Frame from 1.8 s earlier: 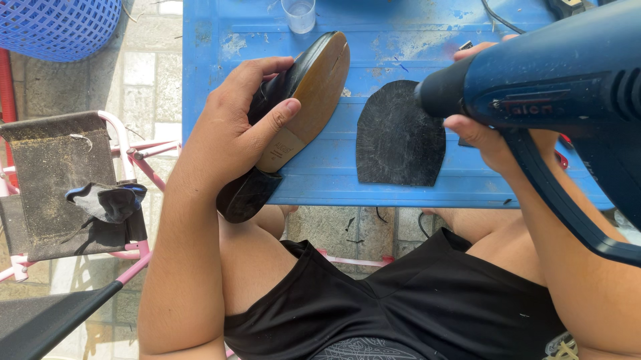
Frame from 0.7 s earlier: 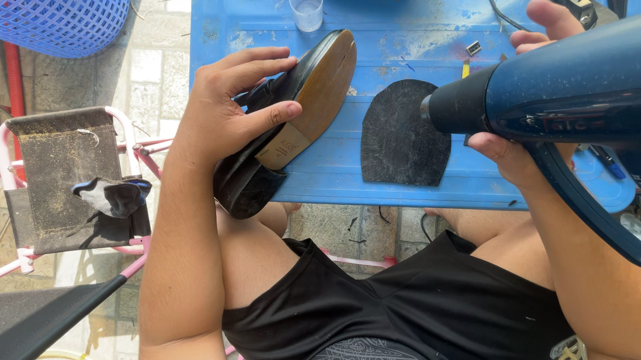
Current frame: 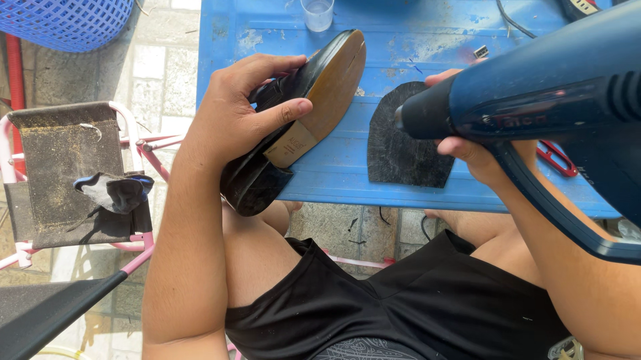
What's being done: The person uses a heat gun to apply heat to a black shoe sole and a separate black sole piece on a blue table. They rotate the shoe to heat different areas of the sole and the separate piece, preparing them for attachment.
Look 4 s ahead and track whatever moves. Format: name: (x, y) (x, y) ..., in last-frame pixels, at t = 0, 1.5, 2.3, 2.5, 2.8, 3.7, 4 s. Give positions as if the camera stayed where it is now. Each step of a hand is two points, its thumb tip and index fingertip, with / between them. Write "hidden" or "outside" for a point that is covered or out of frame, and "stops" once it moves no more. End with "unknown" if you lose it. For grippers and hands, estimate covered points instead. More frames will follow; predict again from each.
blue heat gun: (546, 100) (545, 95) (568, 106) (568, 91) (555, 83) (561, 112) (579, 105)
right hand: (437, 152)/(463, 82) (420, 148)/(438, 95) (459, 151)/(482, 92) (461, 131)/(486, 83) (440, 113)/(467, 69) (461, 182)/(478, 118) (474, 148)/(502, 106)

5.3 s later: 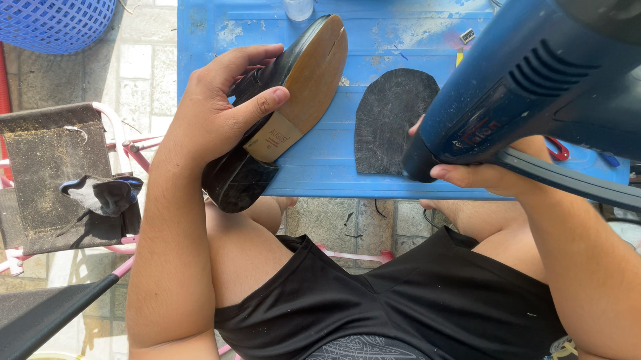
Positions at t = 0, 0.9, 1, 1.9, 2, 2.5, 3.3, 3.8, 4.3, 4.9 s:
blue heat gun: (531, 90) (559, 53) (536, 58) (543, 102) (547, 90) (573, 70) (569, 78) (558, 83) (559, 60) (527, 88)
left hand: (287, 97)/(279, 50) (290, 96)/(280, 48) (291, 97)/(280, 48) (358, 138)/(359, 90) (371, 148)/(373, 103) (395, 175)/(385, 95) (409, 188)/(379, 94) (385, 152)/(380, 101) (386, 137)/(393, 125) (370, 128)/(377, 93)
right hand: (429, 172)/(425, 131) (439, 96)/(459, 44) (425, 114)/(434, 62) (426, 160)/(437, 107) (434, 152)/(449, 103) (474, 124)/(508, 54) (468, 130)/(503, 51) (471, 155)/(474, 103) (450, 101)/(482, 48) (440, 170)/(436, 93)

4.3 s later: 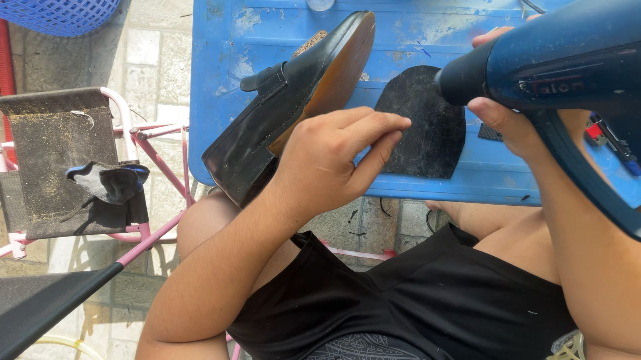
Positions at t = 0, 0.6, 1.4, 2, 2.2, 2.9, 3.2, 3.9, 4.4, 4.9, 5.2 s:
blue heat gun: (571, 68) (539, 94) (579, 54) (543, 77) (537, 82) (585, 89) (577, 74) (572, 84) (567, 91) (561, 90) (567, 85)
left hand: (396, 137)/(404, 125) (382, 126)/(392, 93) (384, 133)/(392, 102) (361, 120)/(386, 100) (365, 122)/(387, 101) (383, 149)/(392, 128) (378, 165)/(379, 140) (367, 185)/(366, 106) (371, 174)/(371, 113) (368, 140)/(371, 128) (372, 139)/(373, 125)
right hand: (460, 103)/(495, 52) (448, 171)/(448, 94) (473, 91)/(506, 51) (451, 147)/(439, 86) (446, 163)/(445, 99) (492, 126)/(518, 81) (466, 105)/(500, 60) (465, 136)/(497, 58) (459, 142)/(488, 75) (454, 150)/(478, 85) (460, 141)/(493, 78)

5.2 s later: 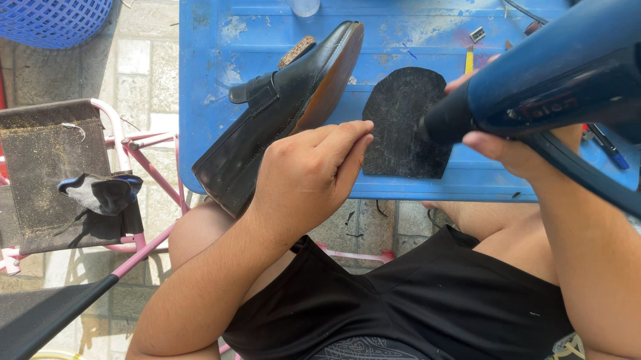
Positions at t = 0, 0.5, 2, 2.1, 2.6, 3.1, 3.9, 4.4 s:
blue heat gun: (561, 80) (537, 68) (546, 71) (537, 76) (545, 85) (565, 67) (522, 86) (538, 102)
left hand: (369, 141)/(370, 126) (371, 135)/(374, 115) (361, 128)/(363, 109) (359, 126)/(361, 106) (349, 122)/(351, 106) (357, 126)/(359, 111) stops
right hand: (457, 140)/(487, 76) (424, 131)/(435, 75) (427, 127)/(451, 62) (426, 139)/(441, 73) (460, 165)/(464, 102) (464, 111)/(496, 65) (417, 164)/(428, 94) (452, 189)/(446, 114)

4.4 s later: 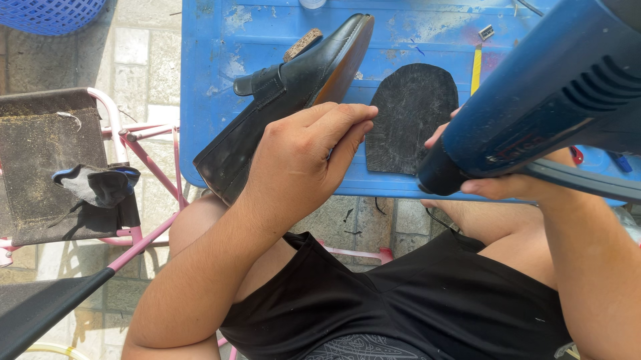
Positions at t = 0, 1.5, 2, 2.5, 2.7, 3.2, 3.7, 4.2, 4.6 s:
black leather loafer with tan sole: (281, 106) (281, 106) (281, 106) (281, 106) (281, 106) (281, 106) (281, 106) (295, 93) (290, 101)
blue heat gun: (551, 105) (584, 78) (574, 91) (579, 90) (589, 83) (570, 63) (561, 93) (592, 78) (590, 39)
left hand: (369, 128)/(372, 112) (385, 171)/(377, 159) (370, 179)/(348, 160) (366, 182)/(341, 163) (366, 183)/(341, 176) (396, 153)/(366, 166) (346, 122)/(333, 90) (297, 157)/(275, 45) (285, 147)/(266, 54)
right hand: (459, 191)/(456, 115) (484, 134)/(514, 68) (469, 156)/(488, 81) (491, 156)/(506, 84) (489, 125)/(522, 79) (476, 129)/(466, 72) (470, 166)/(480, 114) (501, 105)/(553, 49) (510, 95)/(559, 11)

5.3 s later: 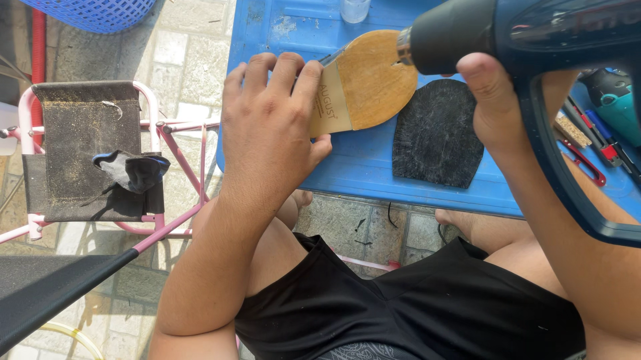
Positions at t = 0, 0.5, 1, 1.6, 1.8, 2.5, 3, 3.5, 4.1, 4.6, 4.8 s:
black leather loafer with tan sole: (322, 100) (320, 97) (308, 110) (314, 101) (315, 94) (304, 104) (302, 115) (302, 112) (300, 115) stops
blue heat gun: (561, 32) (546, 94) (596, 69) outside (566, 3) (567, 36) (565, 8) (527, 66) (542, 68) (542, 23) (528, 31)
left hand: (323, 137)/(314, 64) (321, 132)/(313, 61) (277, 158)/(295, 79) (292, 169)/(254, 77) (290, 158)/(256, 69) (285, 155)/(243, 82) (285, 171)/(247, 95) (285, 167)/(245, 92) (285, 170)/(244, 95) (285, 174)/(246, 101) (288, 177)/(247, 103)
right hand: (453, 66)/(473, 36) (441, 134)/(471, 71) (515, 92)/(530, 54) (486, 26)/(480, 4) (478, 70)/(477, 0) (466, 74)/(482, 29) (478, 55)/outside (417, 147)/(429, 67) (435, 115)/(465, 65) (425, 68)/(459, 11) (412, 85)/(445, 18)

